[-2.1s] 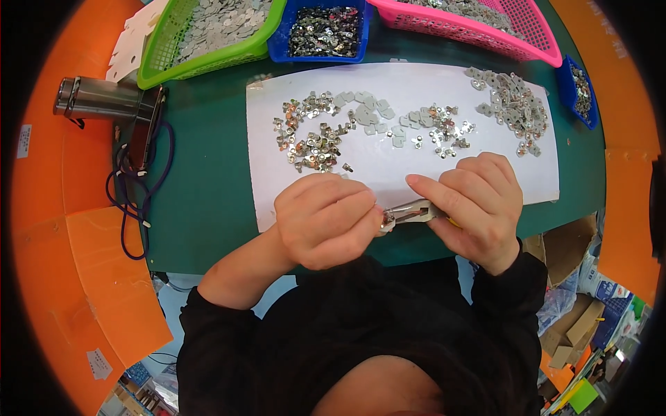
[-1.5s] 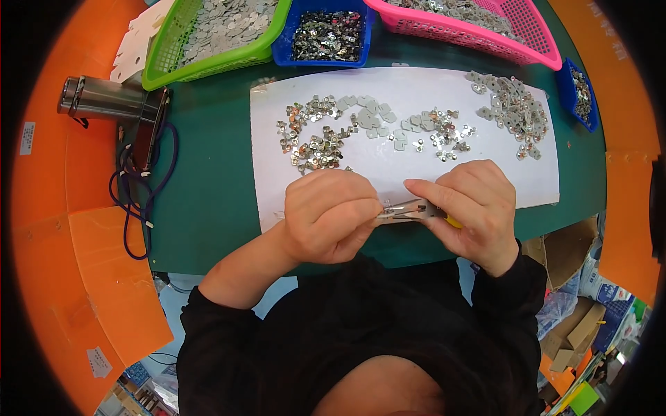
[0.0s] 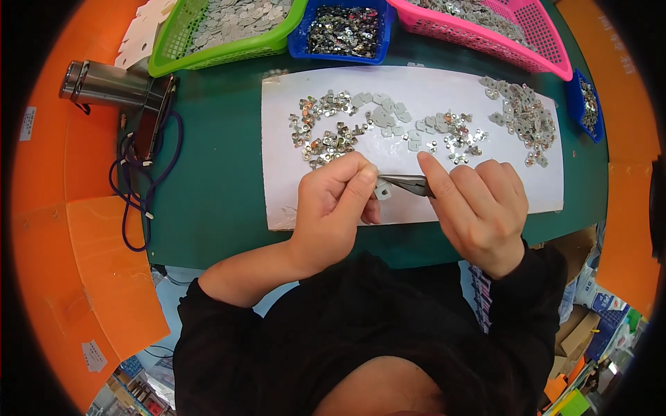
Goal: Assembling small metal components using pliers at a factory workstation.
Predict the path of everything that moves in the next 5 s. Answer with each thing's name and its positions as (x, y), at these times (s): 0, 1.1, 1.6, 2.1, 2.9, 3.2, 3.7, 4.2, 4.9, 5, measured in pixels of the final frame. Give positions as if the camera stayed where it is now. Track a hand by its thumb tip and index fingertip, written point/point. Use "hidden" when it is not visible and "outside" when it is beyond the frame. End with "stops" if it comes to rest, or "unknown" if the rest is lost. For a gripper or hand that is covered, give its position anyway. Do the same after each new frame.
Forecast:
needle-nose pliers with yellow handles: (424, 186) (456, 204) (456, 206) (449, 206) (465, 195) (447, 197) (483, 175) (514, 133) (539, 185) (535, 186)
grey plate with metal clips attached: (381, 188) (401, 202) (400, 203) (395, 199) (412, 206) (413, 216) (451, 172) hidden hidden hidden
left hand: (370, 171)/(374, 194) (391, 197)/(390, 199) (389, 196)/(387, 203) (383, 186)/(382, 198) (390, 200)/(396, 188) (395, 213)/(400, 197) (397, 202)/(405, 178) (375, 166)/(379, 147) (363, 122)/(363, 109) (367, 122)/(367, 108)
right hand: (451, 194)/(430, 157) (450, 222)/(452, 198) (452, 222)/(451, 201) (443, 215)/(456, 204) (433, 214)/(430, 193) (419, 214)/(421, 204) (468, 171)/(472, 164) (506, 129)/(517, 121) (535, 178)/(527, 166) (527, 178)/(522, 165)

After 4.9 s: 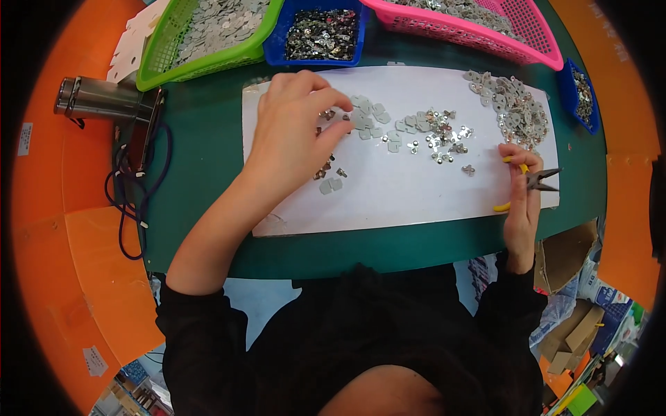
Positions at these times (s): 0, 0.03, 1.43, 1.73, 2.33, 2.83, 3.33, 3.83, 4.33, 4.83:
needle-nose pliers with yellow handles: (530, 181) (526, 182) (461, 172) (465, 169) (450, 188) (437, 196) (430, 195) (430, 197) (433, 181) (437, 191)
small flat grey plate: hidden hidden (389, 171) (393, 177) (394, 176) (384, 173) (387, 179) (388, 182) (384, 167) (392, 200)
small shiny metal clip: hidden hidden (407, 184) (409, 180) (399, 178) (391, 177) (393, 184) (392, 188) (389, 170) hidden
left hand: (341, 127)/(340, 114) (346, 127)/(344, 113) (384, 174)/(377, 162) (383, 178)/(371, 173) (385, 176)/(387, 171) (375, 172)/(371, 159) (376, 186)/(372, 171) (376, 184)/(377, 173) (362, 148)/(377, 161) (388, 188)/(392, 220)
right hand: (524, 174)/(516, 162) (516, 174)/(510, 161) (413, 181)/(407, 174) (418, 174)/(410, 166) (406, 179)/(408, 169) (425, 201)/(438, 192) (422, 201)/(436, 197) (432, 203)/(440, 199) (443, 176)/(453, 179) (439, 166)/(460, 156)

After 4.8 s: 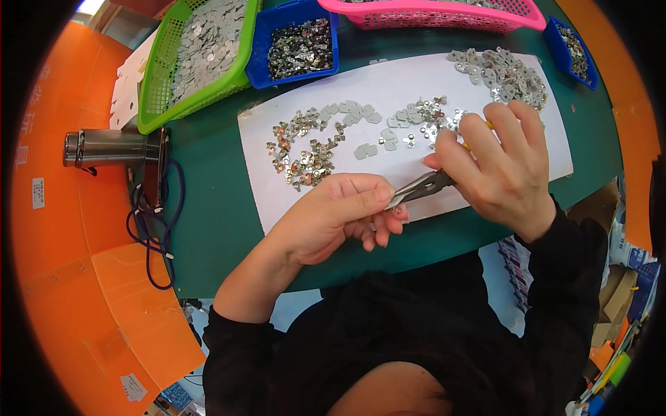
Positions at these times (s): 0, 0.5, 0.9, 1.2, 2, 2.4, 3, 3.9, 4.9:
needle-nose pliers with yellow handles: (438, 180) (448, 177) (461, 193) (441, 197) (413, 201) (415, 202) (410, 184) (419, 197) (413, 191)
small flat grey plate: (393, 198) (401, 198) (384, 171) (383, 183) (374, 177) (371, 181) (371, 169) (383, 202) (374, 197)
left hand: (387, 186)/(398, 217) (395, 192)/(403, 201) (379, 173)/(389, 169) (373, 183)/(375, 172) (361, 173)/(368, 164) (364, 181)/(370, 168) (359, 165)/(357, 166) (373, 183)/(373, 195) (371, 178)/(370, 189)
right hand: (436, 154)/(455, 140) (449, 151)/(457, 138) (413, 192)/(420, 178) (401, 179)/(403, 172) (411, 168)/(421, 243) (412, 168)/(428, 240) (403, 194)/(433, 195) (423, 201)/(452, 206) (417, 200)/(446, 200)

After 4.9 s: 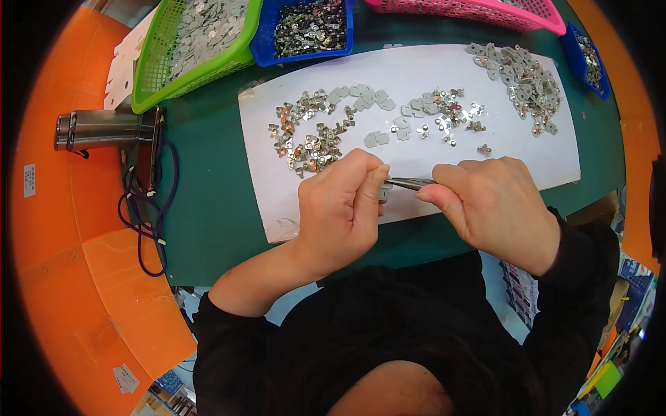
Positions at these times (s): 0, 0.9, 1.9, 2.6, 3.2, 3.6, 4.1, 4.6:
needle-nose pliers with yellow handles: (424, 185) (449, 166) (430, 214) (468, 230) (463, 202) (455, 250) (448, 204) (442, 203)
small flat grey plate: (384, 189) (324, 198) (327, 207) (403, 209) (401, 200) (392, 222) (382, 233) (382, 237)
small shiny metal clip: hidden hidden (399, 204) hidden hidden (393, 213) (390, 225) (389, 229)
left hand: (381, 169)/(380, 181) (305, 197)/(316, 197) (311, 212)/(319, 205) (382, 203)/(389, 216) (391, 205)/(395, 205) (387, 224)/(388, 202) (380, 230)/(378, 213) (381, 228)/(375, 217)
right hand: (428, 195)/(457, 197) (441, 157)/(431, 131) (411, 204)/(398, 191) (407, 206)/(418, 195) (413, 203)/(411, 194) (400, 227)/(398, 210) (444, 169)/(422, 151) (436, 169)/(414, 153)

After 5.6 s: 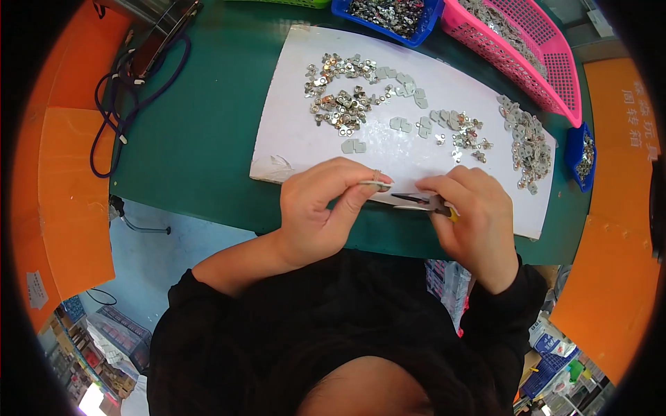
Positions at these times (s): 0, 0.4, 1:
needle-nose pliers with yellow handles: (437, 205) (426, 223) (424, 221)
small flat grey plate: (376, 184) (384, 200) (375, 197)
small shiny metal clip: (383, 187) (390, 204) (383, 201)
left hand: (374, 189)/(381, 182) (377, 200)/(381, 197) (375, 201)/(378, 200)
right hand: (434, 199)/(430, 187) (410, 241)/(425, 257) (405, 242)/(428, 250)

